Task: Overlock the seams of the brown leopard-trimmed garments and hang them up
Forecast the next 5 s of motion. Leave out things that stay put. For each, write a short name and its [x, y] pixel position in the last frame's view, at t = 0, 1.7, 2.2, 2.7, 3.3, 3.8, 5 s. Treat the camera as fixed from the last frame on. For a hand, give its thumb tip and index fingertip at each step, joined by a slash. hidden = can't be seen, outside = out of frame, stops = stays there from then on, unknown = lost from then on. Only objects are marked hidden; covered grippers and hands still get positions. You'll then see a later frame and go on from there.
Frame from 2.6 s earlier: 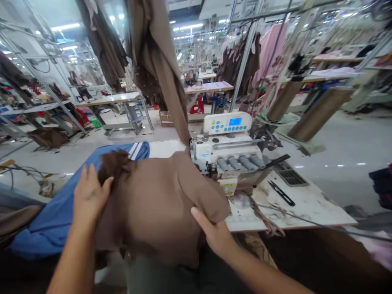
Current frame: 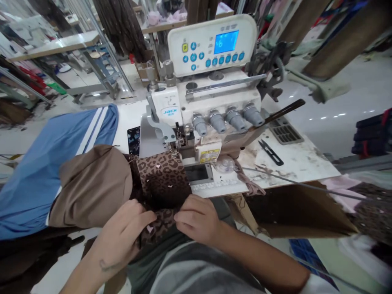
brown leopard-trimmed garment: [122, 189] [119, 189] [120, 189] [120, 188] [111, 185] [115, 181] [129, 168]
left hand: [151, 228]/[156, 222] [143, 237]/[147, 236] unknown
right hand: [176, 216]/[173, 222] [154, 222]/[161, 222] [187, 217]/[192, 216] [154, 233]/[161, 229] [171, 224]/[179, 221] [180, 220]/[185, 219] [178, 199]/[183, 209]

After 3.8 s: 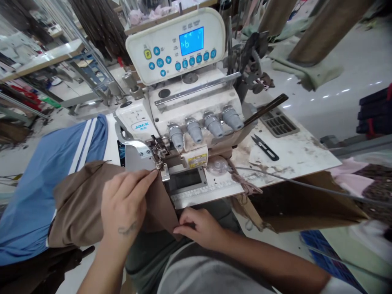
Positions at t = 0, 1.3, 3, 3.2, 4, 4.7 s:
brown leopard-trimmed garment: [98, 204] [110, 188] [107, 198] [107, 196] [100, 186] [76, 204]
left hand: [144, 184]/[157, 172] [161, 199]/[163, 179] unknown
right hand: [173, 232]/[181, 229] [166, 213]/[174, 221] [158, 225]/[179, 231] [159, 225]/[177, 232] [164, 232]/[178, 240] [158, 198]/[177, 208]

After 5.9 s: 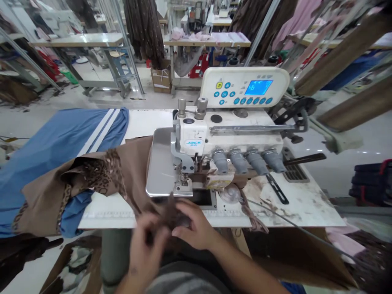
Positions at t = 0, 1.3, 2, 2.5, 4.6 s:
brown leopard-trimmed garment: [107, 178] [180, 269] [164, 221] [161, 224] [150, 223]
left hand: [151, 211]/[150, 195] [146, 265]/[151, 219] [164, 191]/[164, 185] [148, 201]/[146, 202] unknown

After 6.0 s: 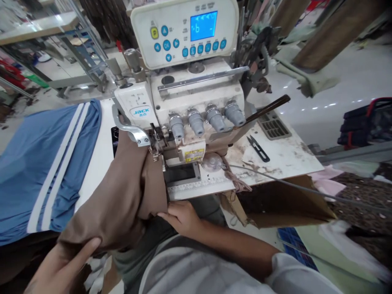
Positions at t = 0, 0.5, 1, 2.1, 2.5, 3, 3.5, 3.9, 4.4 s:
brown leopard-trimmed garment: [126, 204] [109, 172] [94, 167] [125, 179] [120, 177] [92, 182] [100, 199] [91, 193] [107, 207]
right hand: [156, 217]/[167, 223] [153, 173]/[162, 189] [157, 210]/[159, 216] [159, 197]/[178, 207] [158, 192]/[170, 206] [125, 251]/[118, 215] [127, 176]/[138, 167] [132, 280]/[126, 220] [182, 161]/[179, 149]

